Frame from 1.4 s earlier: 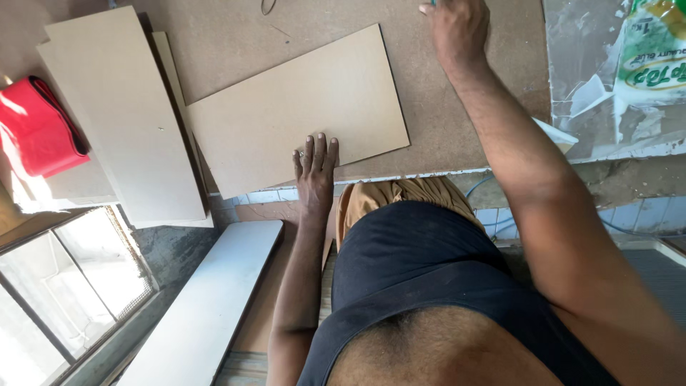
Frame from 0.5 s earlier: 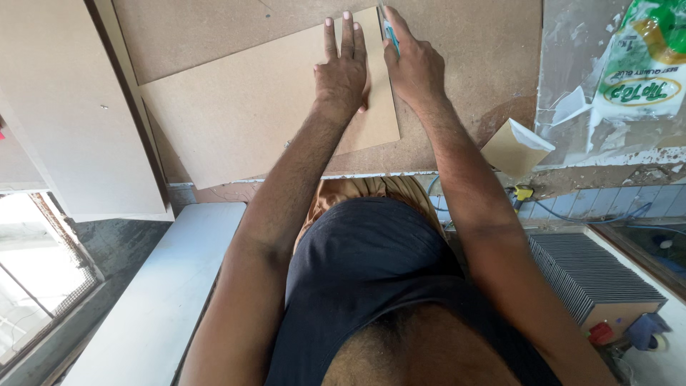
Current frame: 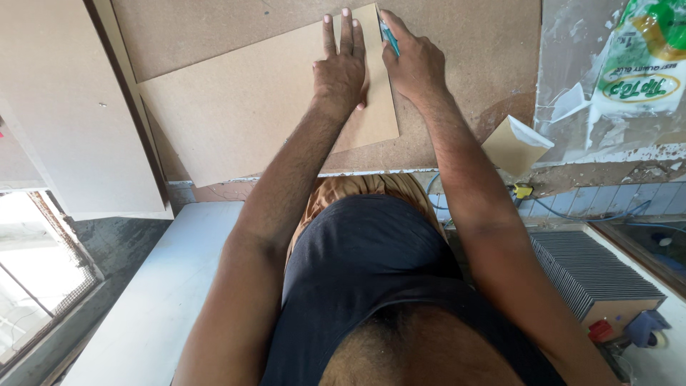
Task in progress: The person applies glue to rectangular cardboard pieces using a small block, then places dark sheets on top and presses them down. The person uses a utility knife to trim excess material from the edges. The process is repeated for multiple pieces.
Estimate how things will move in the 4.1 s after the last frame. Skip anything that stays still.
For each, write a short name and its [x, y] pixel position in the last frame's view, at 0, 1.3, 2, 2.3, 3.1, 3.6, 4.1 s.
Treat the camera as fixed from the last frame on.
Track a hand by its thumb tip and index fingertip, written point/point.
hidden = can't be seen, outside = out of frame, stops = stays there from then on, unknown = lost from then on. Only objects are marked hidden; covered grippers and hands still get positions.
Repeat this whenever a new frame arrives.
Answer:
cardboard panel with black backing: [268, 96] [298, 111] [217, 102] [220, 118] [198, 124] [207, 124] [237, 105]
teal utility knife: [390, 40] [467, 160] [457, 142] [413, 132] hidden hidden [368, 152]
left hand: [355, 105]/[350, 24] [291, 101]/[255, 68] [182, 124]/[148, 134] [246, 111]/[178, 77] [223, 131]/[195, 76] [225, 127]/[200, 69] [263, 102]/[218, 59]
right hand: [385, 46]/[387, 10] [461, 170]/[474, 151] [432, 171]/[434, 152] [373, 155]/[372, 139] [201, 22]/[215, 18] [210, 26]/[224, 29] [342, 158]/[330, 139]

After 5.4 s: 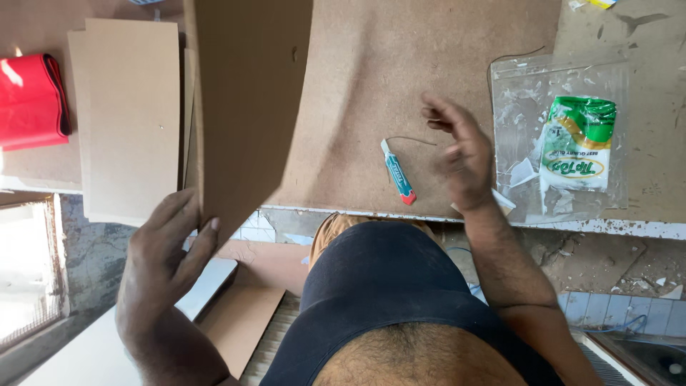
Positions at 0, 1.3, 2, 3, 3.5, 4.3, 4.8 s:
cardboard panel with black backing: [249, 91] outside outside outside outside hidden hidden
teal utility knife: [399, 175] [399, 175] [414, 164] outside outside outside hidden
small square glue spreader: [502, 202] [502, 202] [502, 202] [553, 222] [571, 156] [555, 193] [482, 193]
plain cardboard panel: [133, 120] [133, 120] [133, 120] [295, 65] [373, 116] [370, 120] [379, 131]
left hand: [215, 218]/[213, 185] outside [223, 80]/[164, 59] [299, 83]/[302, 74] [370, 157]/[385, 148] [374, 167]/[392, 156] [312, 120]/[320, 94]
right hand: [453, 152]/[434, 99] outside [404, 166]/[426, 143] [561, 232]/[563, 234] [592, 168]/[601, 160] [586, 200]/[590, 191] [495, 199]/[498, 185]

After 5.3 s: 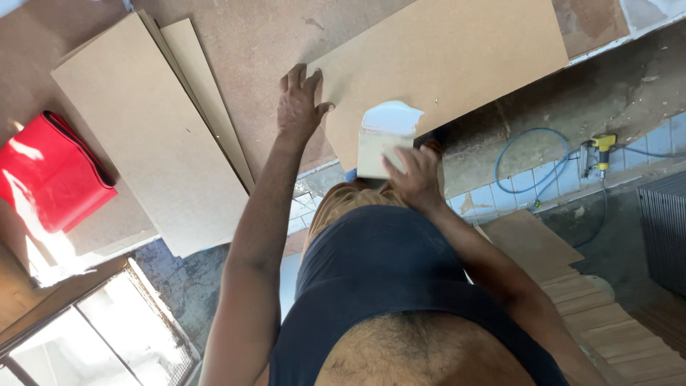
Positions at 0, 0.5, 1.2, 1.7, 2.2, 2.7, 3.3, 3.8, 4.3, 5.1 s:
small square glue spreader: [384, 153] [340, 165] [463, 133] [383, 182] [349, 180] [352, 182] [534, 79] [454, 110] [500, 53] [364, 115]
plain cardboard panel: [429, 59] [427, 72] [368, 83] [371, 77] [372, 80] [372, 71] [418, 58] [415, 66] [410, 67] [403, 74]
left hand: [331, 112]/[317, 72] [331, 106]/[315, 68] [350, 152]/[338, 166] [330, 120]/[322, 75] [331, 122]/[323, 80] [331, 120]/[322, 76] [314, 96]/[295, 67] [330, 112]/[301, 65] [333, 115]/[309, 72] [312, 103]/[305, 82]
right hand: [391, 163]/[381, 151] [356, 177]/[348, 168] [468, 145]/[463, 138] [387, 192]/[386, 179] [366, 181]/[365, 176] [374, 184]/[376, 183] [543, 91]/[541, 78] [461, 130]/[457, 115] [496, 77]/[491, 69] [376, 133]/[376, 125]

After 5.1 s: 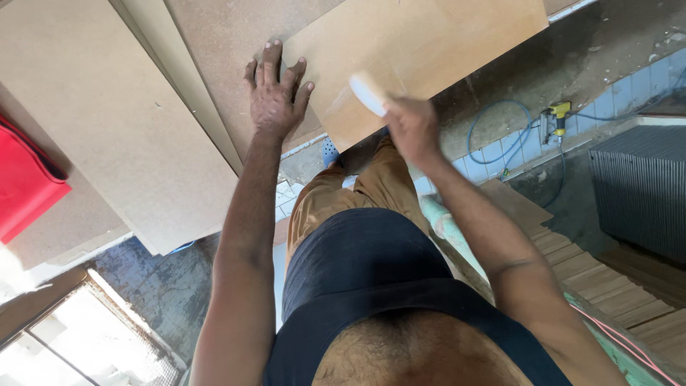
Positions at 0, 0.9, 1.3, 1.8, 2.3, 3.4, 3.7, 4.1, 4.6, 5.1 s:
small square glue spreader: [372, 94] [351, 134] [400, 120] [457, 72] [431, 97] [487, 66] [556, 11] outside outside [440, 91]
plain cardboard panel: [407, 48] [413, 48] [416, 57] [356, 41] [367, 51] [352, 34] [374, 39] [368, 42] stops
left hand: [312, 86]/[303, 63] [314, 85]/[303, 64] [312, 91]/[296, 72] [346, 107]/[329, 113] [339, 99]/[329, 52] [366, 122]/[358, 82] [337, 122]/[281, 74] [336, 134]/[293, 100] [336, 135]/[297, 104] [329, 139]/[286, 106]
right hand: [390, 112]/[388, 103] [361, 147]/[355, 141] [415, 128]/[406, 119] [458, 93]/[459, 81] [440, 121]/[437, 106] [494, 78]/[485, 70] [562, 28]/[555, 24] outside outside [449, 103]/[438, 91]

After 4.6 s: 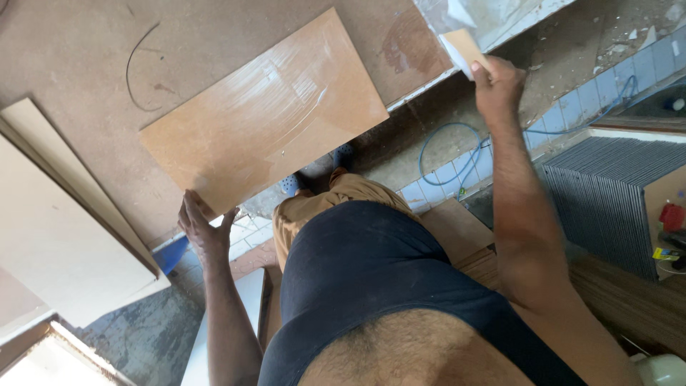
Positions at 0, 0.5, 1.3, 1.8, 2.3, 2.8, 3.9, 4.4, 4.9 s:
small square glue spreader: [466, 53] [317, 171] [244, 214] [310, 69] [291, 100] [356, 39] [372, 5] stops
plain cardboard panel: [265, 113] [263, 117] [269, 124] [265, 124] [256, 121] [233, 129] [209, 143] stops
left hand: [237, 212]/[186, 194] [230, 217]/[175, 198] [235, 221]/[174, 209] [230, 224]/[167, 211] [224, 227]/[163, 214] [179, 210]/[135, 211] unknown
right hand: [471, 64]/[474, 57] [326, 179]/[312, 171] [250, 212]/[248, 206] [298, 109]/[295, 103] [298, 124]/[301, 118] [366, 59]/[363, 56] [361, 154]/[364, 147] [301, 148]/[306, 140] [137, 142]/[141, 98]

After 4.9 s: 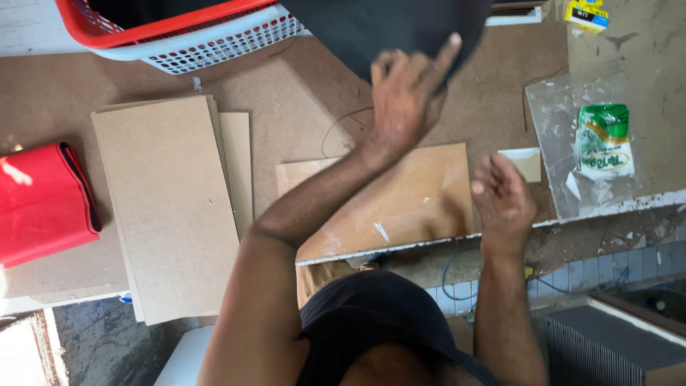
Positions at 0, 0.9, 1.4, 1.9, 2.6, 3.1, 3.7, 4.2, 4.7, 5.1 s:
flexible black sheet: [391, 27] [657, 371] [480, 288] [459, 257] [452, 218] [432, 202] [425, 193] [427, 192] stops
left hand: [439, 84]/[447, 51] [533, 276]/[528, 261] [401, 252]/[390, 250] [359, 231]/[352, 227] [353, 197]/[346, 195] [331, 164]/[324, 163] [328, 157]/[322, 156] [328, 158]/[323, 159] [329, 159]/[325, 160] [335, 154]/[328, 156]
right hand: [478, 183]/[501, 158] outside [560, 239]/[565, 240] [543, 226]/[543, 223] [547, 190]/[544, 188] [521, 156]/[521, 156] [511, 145]/[514, 148] [511, 142]/[517, 147] stops

